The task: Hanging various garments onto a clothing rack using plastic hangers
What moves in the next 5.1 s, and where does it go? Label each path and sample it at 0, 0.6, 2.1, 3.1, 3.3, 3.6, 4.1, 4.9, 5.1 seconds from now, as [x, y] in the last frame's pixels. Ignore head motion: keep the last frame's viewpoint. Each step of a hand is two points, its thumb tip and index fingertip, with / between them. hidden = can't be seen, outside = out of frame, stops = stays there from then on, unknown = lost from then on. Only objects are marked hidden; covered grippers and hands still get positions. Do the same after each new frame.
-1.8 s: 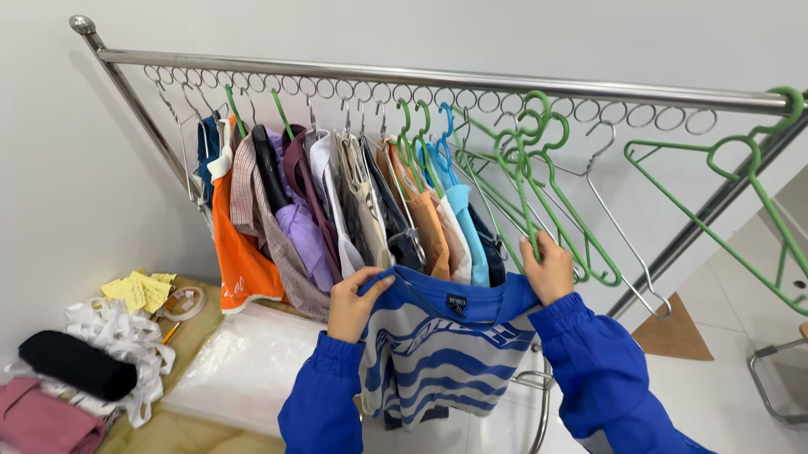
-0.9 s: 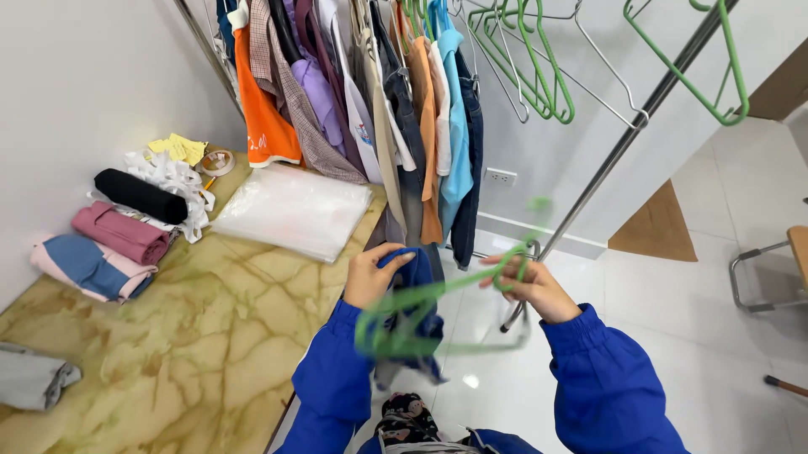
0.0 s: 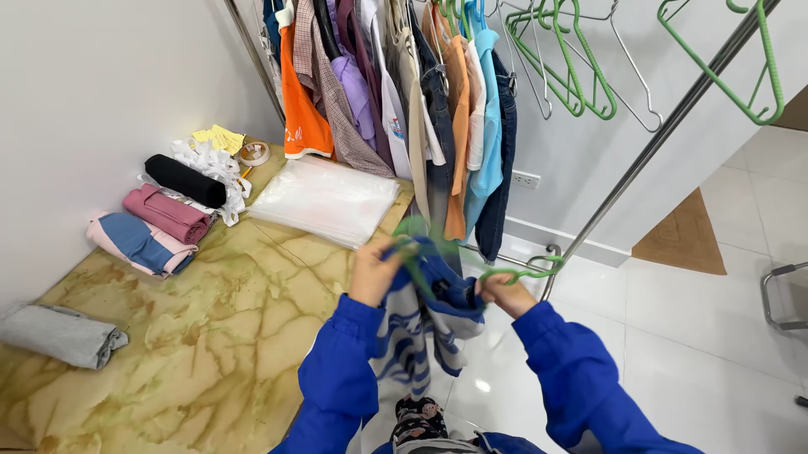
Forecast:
blue and grey striped shirt: [423, 315] [461, 306] [459, 310] [579, 284] [587, 248] [551, 174] [506, 111] [523, 130] [523, 130]
green plastic hanger: [467, 265] [502, 235] [478, 240] [549, 167] [563, 121] [545, 60] outside [512, 8] [512, 8]
left hand: [415, 246]/[413, 239] [369, 245]/[366, 254] [406, 254]/[394, 255] [505, 168]/[506, 153] [523, 143]/[520, 125] [516, 115]/[502, 102] [498, 97]/[501, 92] [460, 132]/[458, 130] [407, 153]/[410, 152]
right hand: [479, 278]/[482, 295] [523, 232]/[535, 249] [515, 255]/[507, 223] [599, 238]/[605, 236] [601, 207]/[608, 204] [576, 151]/[582, 152] [534, 75]/[540, 84] [514, 144]/[542, 119] [516, 151]/[534, 136]

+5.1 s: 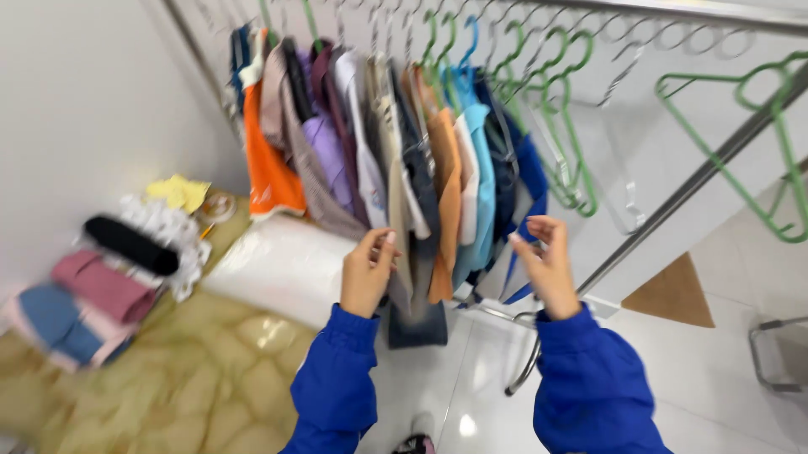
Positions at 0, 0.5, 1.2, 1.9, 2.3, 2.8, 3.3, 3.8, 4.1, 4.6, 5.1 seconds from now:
pink and blue striped shirt: [66, 325] [66, 325] [66, 325] [116, 370] [282, 328] [421, 354] [476, 385] [453, 397] [459, 396] [445, 388] [427, 411]
left hand: [390, 238]/[394, 235] [193, 348]/[207, 340] [142, 351]/[124, 363] [131, 379]/[136, 382] [294, 394]/[291, 367] [424, 371]/[376, 338] [431, 374]/[417, 364] [450, 389]/[434, 351] [471, 396]/[439, 361] [451, 372]/[431, 361] [386, 357]/[417, 344]
right hand: [514, 239]/[534, 221] [407, 258]/[406, 253] [200, 308]/[218, 326] [236, 317]/[244, 322] [325, 312]/[319, 318] [433, 345]/[437, 348] [535, 318]/[502, 318] [486, 366]/[483, 342] [460, 376]/[458, 353] [441, 390]/[446, 373] [446, 430]/[439, 390]

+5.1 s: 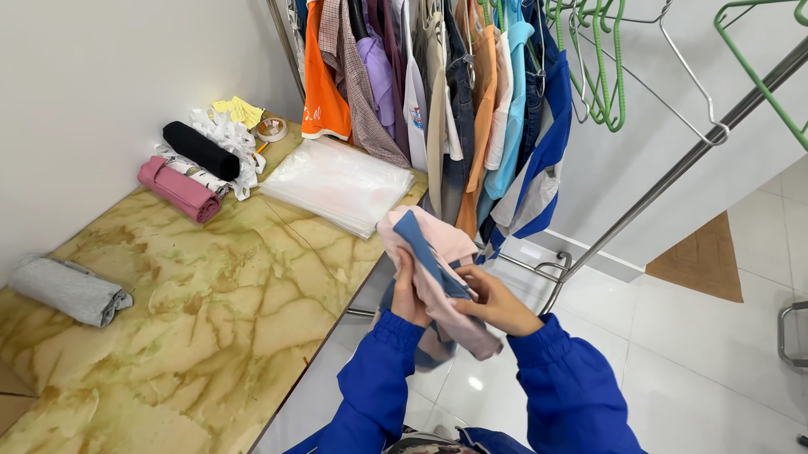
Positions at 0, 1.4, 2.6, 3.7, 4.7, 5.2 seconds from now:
pink and blue striped shirt: [436, 277] [474, 321] [494, 279] [502, 203] [481, 215] [483, 280]
silver wire hanger: hidden hidden [578, 60] [578, 46] [577, 72] [613, 106]
left hand: [404, 245]/[433, 246] [475, 293]/[463, 286] [458, 226]/[460, 222] [462, 111]/[462, 129] [440, 132]/[445, 148] [438, 191]/[442, 207]
right hand: [450, 303]/[448, 274] [463, 275]/[452, 275] [564, 231]/[548, 238] [577, 122]/[575, 112] [577, 114]/[583, 124] [568, 217]/[577, 237]

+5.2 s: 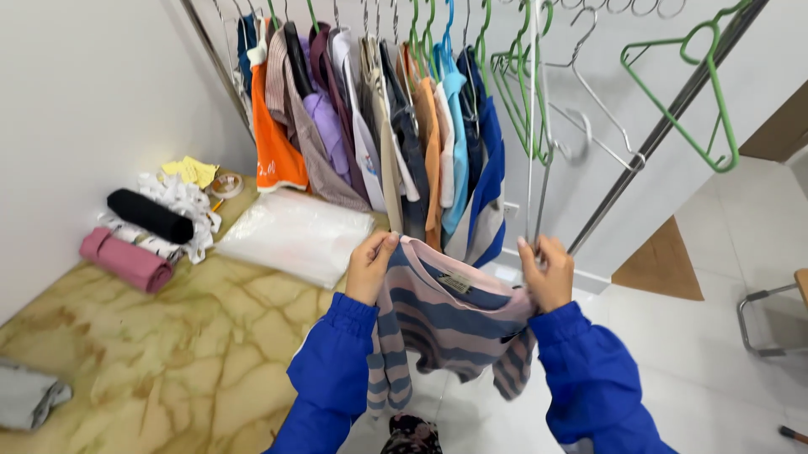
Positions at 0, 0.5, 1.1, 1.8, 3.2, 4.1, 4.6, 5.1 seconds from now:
pink and blue striped shirt: [448, 315] [401, 365] [397, 349] [397, 381] [449, 332] [465, 339] [458, 335] [570, 371]
silver wire hanger: [540, 139] [511, 269] [466, 277] [521, 244] [513, 266] [472, 279] [472, 268] [555, 263]
left hand: [393, 232]/[400, 246] [428, 284]/[425, 299] [392, 270]/[395, 285] [423, 297]/[420, 313] [348, 269]/[347, 287] [403, 287]/[392, 286] [388, 270]/[380, 267] [465, 249]/[465, 237]
right hand: [522, 241]/[534, 260] [555, 249]/[508, 265] [493, 277]/[497, 307] [503, 256]/[514, 289] [519, 254]/[515, 261] [479, 269]/[477, 258] [570, 320]/[556, 315] [656, 309]/[636, 307]

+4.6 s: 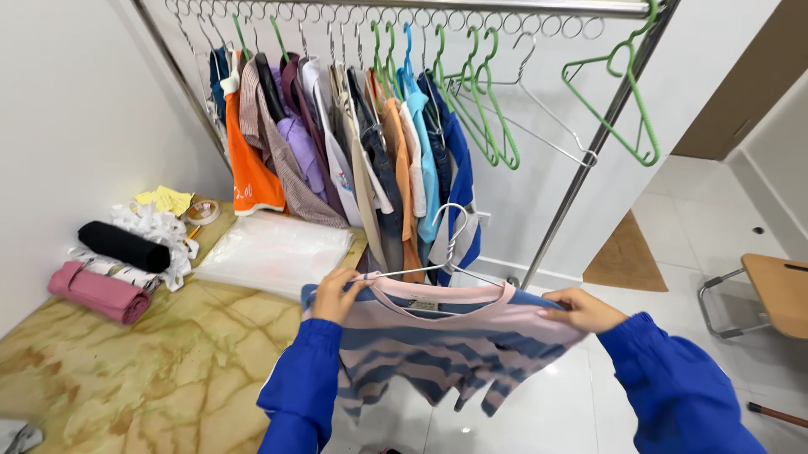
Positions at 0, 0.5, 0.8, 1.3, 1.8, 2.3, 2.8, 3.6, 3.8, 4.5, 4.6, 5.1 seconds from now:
pink and blue striped shirt: [442, 338] [546, 359] [558, 335] [490, 240] [455, 209] [456, 183] [454, 160] [458, 193] [460, 199] [433, 229] stops
silver wire hanger: [448, 271] [522, 258] [515, 226] [466, 126] [448, 93] [454, 62] [457, 75] [453, 92] stops
left hand: [370, 281]/[362, 279] [441, 256]/[441, 245] [460, 228]/[466, 217] [471, 171]/[460, 163] [447, 167]/[444, 162] [439, 169]/[442, 161] [438, 172]/[437, 164] [423, 246]/[425, 227] [411, 259]/[422, 242] [363, 293]/[362, 292] [327, 297]/[328, 294] [129, 369]/[136, 367]
right hand: [544, 313]/[531, 310] [613, 293]/[598, 294] [578, 283]/[571, 274] [515, 205]/[503, 199] [483, 163]/[478, 160] [474, 141]/[476, 134] [468, 154]/[469, 157] [480, 239]/[486, 209] [475, 272]/[479, 254] [457, 268]/[442, 258] [442, 260]/[427, 250] [302, 276]/[287, 269]

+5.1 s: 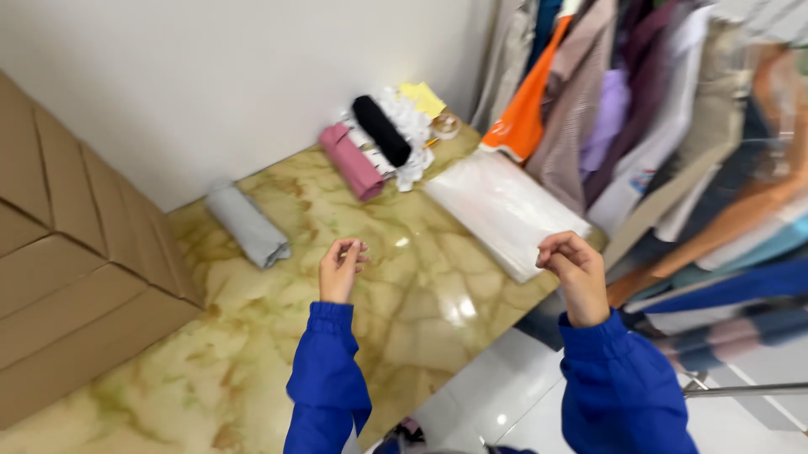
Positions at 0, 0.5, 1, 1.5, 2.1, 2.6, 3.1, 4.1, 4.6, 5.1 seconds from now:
grey garment: [247, 223] [247, 223] [257, 220] [456, 216] [663, 383] [704, 444] [717, 437] [695, 437] outside [701, 444]
left hand: [357, 244]/[360, 244] [328, 229]/[328, 229] [290, 243]/[266, 235] [454, 272]/[438, 240] [658, 358]/[642, 341] [674, 383]/[659, 371] [606, 355]/[579, 339] [676, 388]/[610, 349] [628, 376]/[603, 346] [670, 399]/[652, 378]
right hand: [550, 260]/[542, 245] [441, 230]/[438, 223] [437, 231]/[436, 223] [466, 221]/[489, 220] [676, 392]/[714, 357] [704, 419]/[715, 414] outside [724, 399]/[704, 393] [787, 427]/[791, 417] [685, 390]/[693, 383]

